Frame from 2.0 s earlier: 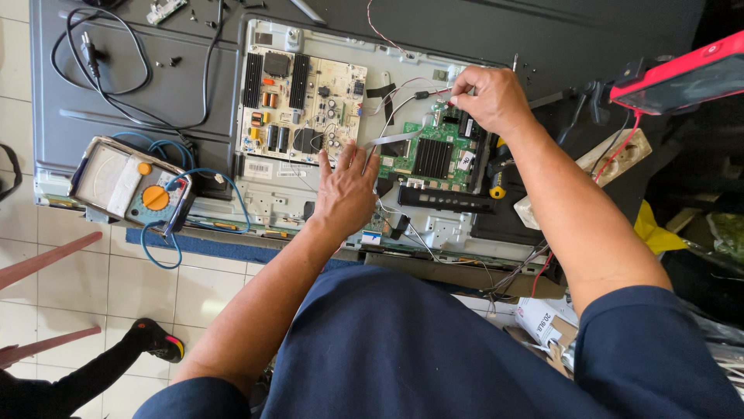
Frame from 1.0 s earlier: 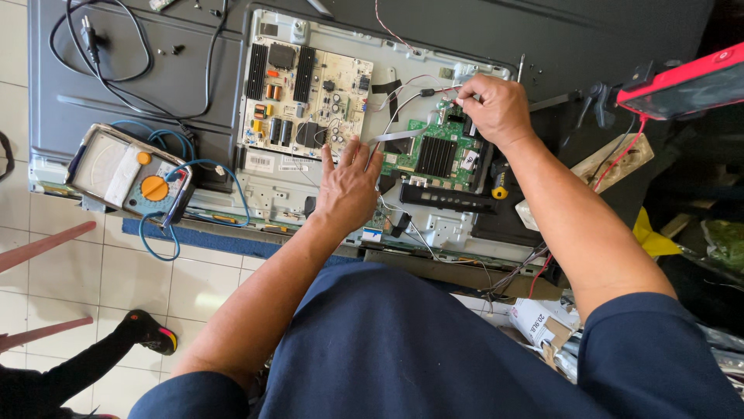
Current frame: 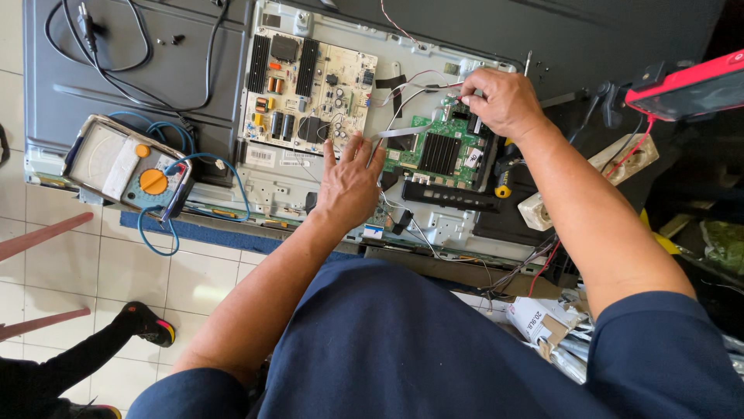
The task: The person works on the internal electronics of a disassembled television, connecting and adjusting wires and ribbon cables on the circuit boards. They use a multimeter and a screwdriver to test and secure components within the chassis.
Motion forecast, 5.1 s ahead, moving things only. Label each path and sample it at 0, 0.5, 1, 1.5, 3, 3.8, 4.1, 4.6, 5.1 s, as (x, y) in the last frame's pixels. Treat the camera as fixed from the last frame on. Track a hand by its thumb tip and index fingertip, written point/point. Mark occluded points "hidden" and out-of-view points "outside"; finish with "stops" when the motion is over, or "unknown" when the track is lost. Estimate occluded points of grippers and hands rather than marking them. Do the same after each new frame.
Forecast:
thin white wire with small connector: (331, 128) (331, 128) (331, 128) (331, 128) (328, 130) (340, 128) (336, 129) (360, 161) (353, 187)
left hand: (368, 180)/(384, 146) (365, 181)/(383, 148) (363, 183)/(387, 149) (371, 196)/(385, 162) (307, 172)/(284, 151) (319, 144)/(307, 139) (325, 143)/(327, 140) (365, 171)/(373, 153) (328, 160)/(340, 151)
right hand: (464, 97)/(466, 98) (471, 99)/(459, 103) (423, 89)/(424, 59) (411, 108)/(425, 99) (339, 116)/(340, 122) (365, 117)/(359, 109) (347, 117)/(347, 114) (359, 163)/(363, 159) (370, 194)/(367, 187)

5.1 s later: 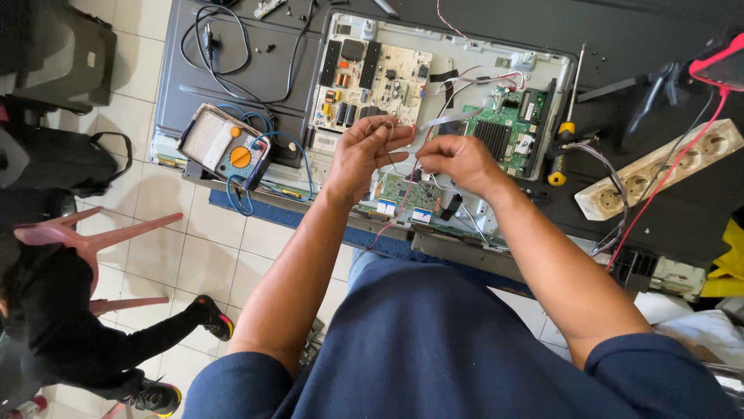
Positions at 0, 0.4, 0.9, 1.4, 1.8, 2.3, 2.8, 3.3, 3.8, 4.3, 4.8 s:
thin white wire with small connector: (405, 152) (414, 148) (408, 162) (384, 193) (393, 157) (401, 156) (358, 161) (422, 93) (439, 155) stops
left hand: (384, 128)/(395, 121) (363, 139)/(373, 133) (361, 171)/(364, 163) (366, 182)/(378, 184) (377, 168)/(387, 171) (327, 119)/(337, 119) (271, 97)/(279, 101) (370, 27)/(375, 42) (421, 170)/(419, 170) (423, 175)/(421, 170) (440, 166)/(437, 162)
right hand: (420, 161)/(417, 157) (462, 127)/(453, 128) (466, 152)/(462, 153) (390, 196)/(383, 200) (408, 143)/(400, 139) (476, 184)/(474, 178) (440, 173)/(437, 170) (483, 101)/(485, 100) (459, 161)/(458, 153) (447, 165)/(446, 165) (443, 165)/(440, 165)

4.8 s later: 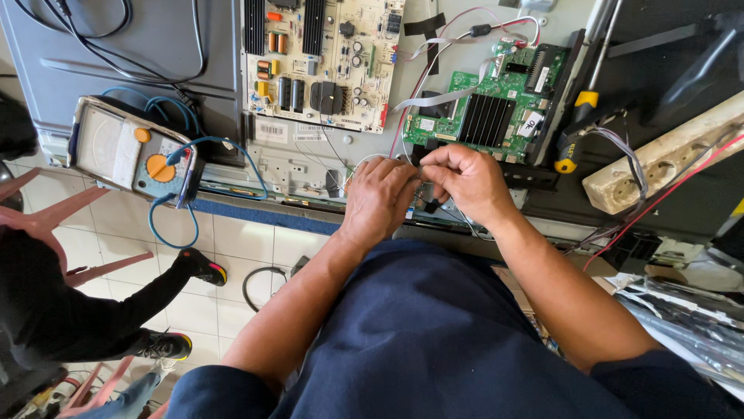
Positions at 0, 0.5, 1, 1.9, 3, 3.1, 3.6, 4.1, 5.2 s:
left hand: (421, 179)/(417, 172) (409, 167)/(406, 167) (407, 153)/(408, 156) (407, 165)/(404, 165) (404, 146)/(403, 149) stops
right hand: (424, 169)/(421, 166) (429, 164)/(428, 149) (441, 145)/(438, 137) (447, 142)/(444, 136) (422, 158)/(424, 137) (422, 158)/(424, 137) (422, 158)/(423, 137) (422, 158)/(420, 135) (420, 160)/(413, 133)

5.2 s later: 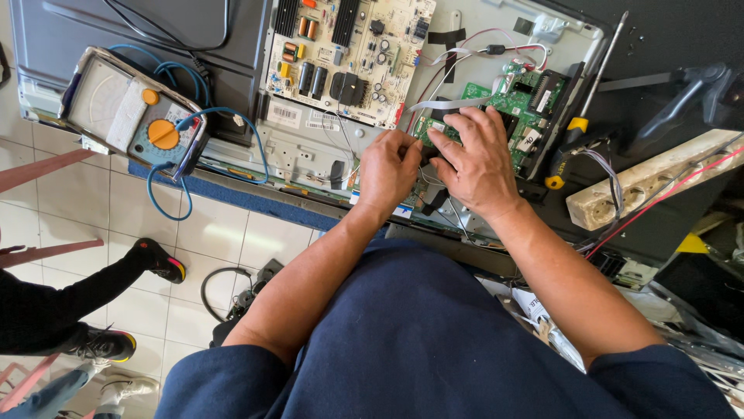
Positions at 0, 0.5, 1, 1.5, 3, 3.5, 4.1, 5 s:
thin white wire with small connector: (428, 175) (429, 178) (430, 178) (431, 175) (427, 139) stops
right hand: (431, 157)/(429, 131) (437, 159)/(430, 135) (443, 153)/(430, 137) (438, 163)/(432, 136) (432, 131)/(429, 123) (440, 130)/(435, 123) (437, 135)/(433, 129) (434, 136)/(433, 129)

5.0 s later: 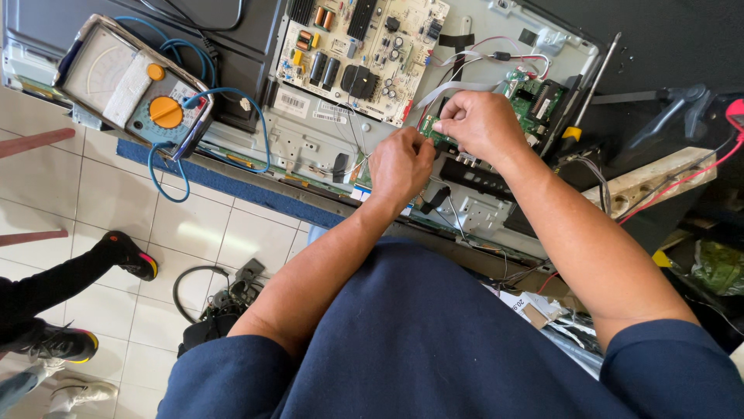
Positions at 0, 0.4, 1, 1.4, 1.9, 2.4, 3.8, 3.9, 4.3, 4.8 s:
thin white wire with small connector: (432, 133) (432, 133) (432, 134) (431, 133) (431, 133) (434, 137) (449, 168) (459, 163) (403, 146) (426, 169)
left hand: (429, 143)/(423, 150) (431, 142)/(427, 151) (431, 142)/(426, 152) (435, 143)/(428, 152) (439, 151)/(432, 155) (428, 168)/(422, 146) (443, 145)/(460, 133) (452, 139)/(481, 126) (367, 151)/(371, 135) (414, 173)/(418, 170)
right hand: (442, 132)/(441, 125) (442, 131)/(441, 125) (442, 130)/(441, 124) (439, 132)/(440, 125) (436, 127)/(440, 126) (448, 129)/(443, 124) (501, 179)/(499, 172) (510, 176)/(509, 170) (481, 179)/(479, 175) (441, 183)/(440, 182)

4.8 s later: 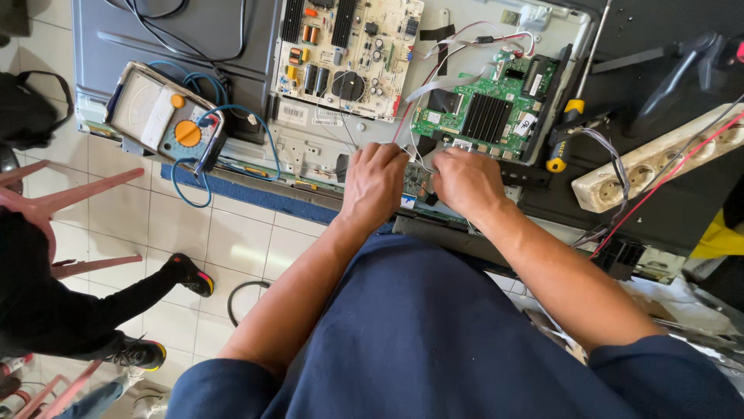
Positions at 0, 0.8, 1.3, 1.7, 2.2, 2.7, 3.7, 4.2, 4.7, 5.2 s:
thin white wire with small connector: (417, 161) (416, 164) (424, 153) (438, 159) (439, 144) (436, 135) (428, 126) (427, 127) (426, 123) (419, 114)
left hand: (402, 165)/(407, 162) (404, 171)/(398, 175) (420, 164)/(410, 168) (434, 181)/(430, 169) (437, 151)/(430, 144) (430, 141)/(427, 143) (417, 134)/(415, 136) (424, 136)/(420, 138) (424, 135)/(417, 138) (401, 113)/(404, 122)
right hand: (435, 174)/(436, 173) (443, 165)/(440, 159) (431, 139)/(433, 132) (436, 133)/(442, 123) (441, 127)/(444, 124) (447, 137)/(452, 117) (445, 128)/(444, 119) (436, 127)/(430, 121) (438, 123)/(433, 114) (435, 118)/(432, 110)

